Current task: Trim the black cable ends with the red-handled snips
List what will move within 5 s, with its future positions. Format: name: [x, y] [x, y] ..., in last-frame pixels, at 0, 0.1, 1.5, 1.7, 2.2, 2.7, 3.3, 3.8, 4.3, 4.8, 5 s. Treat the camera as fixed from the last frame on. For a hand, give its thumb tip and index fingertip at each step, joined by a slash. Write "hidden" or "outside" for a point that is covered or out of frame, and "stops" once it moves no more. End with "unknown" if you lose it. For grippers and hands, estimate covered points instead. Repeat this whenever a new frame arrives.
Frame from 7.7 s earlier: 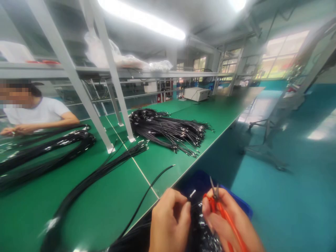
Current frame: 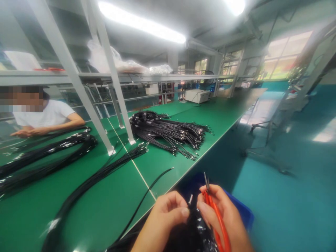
red-handled snips: [213, 206] [212, 206] [226, 203] [226, 203] [232, 200] [237, 202] [220, 220] [216, 219] [202, 216] stops
single black cable: [189, 205] [189, 205] [197, 198] [197, 198] hidden hidden hidden hidden hidden hidden hidden
single black cable: [149, 190] [149, 190] [149, 190] [149, 190] [167, 171] [174, 175] [198, 216] [197, 216] [182, 210] [179, 211] [178, 211]
left hand: [192, 210]/[184, 212] [191, 209]/[185, 212] [188, 200]/[196, 210] [189, 201]/[196, 210] [168, 167]/[166, 166] [174, 174]/[175, 176] [197, 216]/[192, 225] [198, 218]/[192, 226] [186, 207]/[181, 213] [180, 198]/[182, 212] [180, 196]/[180, 205]
right hand: [195, 196]/[201, 190] [194, 196]/[200, 190] [210, 186]/[215, 183] [209, 186]/[213, 184] [215, 184]/[220, 181] [216, 188]/[223, 181] [200, 206]/[207, 194] [196, 204]/[204, 195] [188, 204]/[188, 196] [184, 210]/[187, 202] [184, 204]/[186, 200]

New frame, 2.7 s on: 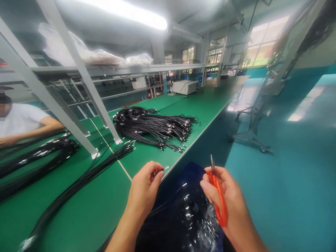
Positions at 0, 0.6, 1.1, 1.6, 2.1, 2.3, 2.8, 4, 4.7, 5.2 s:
red-handled snips: [217, 190] [201, 210] [198, 209] [185, 209] [182, 213] [183, 211] [177, 207] [168, 205] [168, 206] [164, 207]
single black cable: [159, 172] [177, 213] [177, 212] [162, 209] [156, 212] [155, 212] [154, 205] [145, 202] stops
left hand: [160, 171]/[162, 172] [181, 210]/[177, 218] [182, 211]/[177, 218] [169, 203]/[166, 209] [163, 195]/[166, 208] [162, 194]/[164, 202] [154, 198]/[160, 193] [153, 200]/[150, 208] [153, 200]/[150, 207] [150, 198]/[149, 206]
right hand: [198, 180]/[206, 171] [182, 200]/[189, 187] [179, 198]/[187, 188] [172, 199]/[172, 191] [164, 208]/[170, 198] [166, 200]/[169, 196] [162, 197]/[165, 194] [152, 188]/[162, 181] [153, 191]/[158, 185] [159, 198]/[156, 195]

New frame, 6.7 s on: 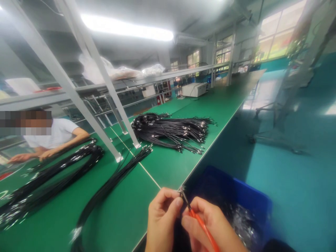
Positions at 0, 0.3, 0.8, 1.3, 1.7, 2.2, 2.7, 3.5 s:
red-handled snips: [197, 220] [197, 224] [197, 220] [210, 197] [200, 202] [214, 199] [212, 199] [223, 184]
single black cable: [181, 193] [178, 193] [182, 195] [189, 196] [190, 198] [183, 195] [186, 195] hidden
long black cable bundle with white labels: [77, 233] [77, 233] [77, 233] [77, 233] [77, 233] [77, 233] [77, 233] outside
left hand: [183, 197]/[181, 200] [180, 195]/[179, 199] [182, 197]/[183, 202] [186, 199]/[187, 206] [187, 200]/[189, 211] [184, 198]/[183, 206] [190, 195]/[188, 203] outside
right hand: [173, 217]/[185, 219] [178, 230]/[188, 223] [176, 219]/[187, 218] [195, 193]/[201, 183] [186, 195]/[193, 185] [200, 191]/[204, 182] [194, 187]/[200, 177] [216, 169]/[215, 168]

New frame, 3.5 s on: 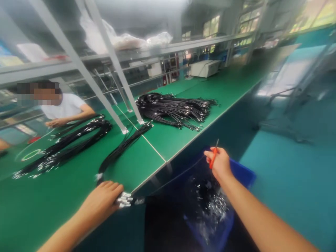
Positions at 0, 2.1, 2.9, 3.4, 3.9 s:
red-handled snips: [214, 156] hidden [205, 175] [174, 171] [177, 166]
long black cable bundle with white labels: [104, 188] [109, 168] [93, 172] [95, 176] [96, 175]
left hand: [119, 197]/[122, 196] [124, 175]/[122, 169] [154, 167]/[148, 153] [160, 158]/[159, 156] [154, 150]/[152, 148]

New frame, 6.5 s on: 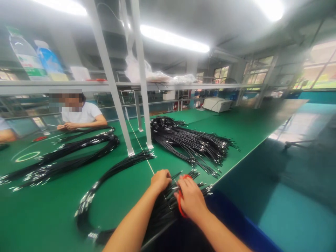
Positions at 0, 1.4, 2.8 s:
red-handled snips: [181, 195] [214, 225] [185, 194]
left hand: [171, 178]/[170, 175] [169, 201]/[166, 200] [167, 185]/[165, 181]
right hand: [175, 192]/[175, 185] [206, 209]/[203, 206] [178, 192]/[178, 186]

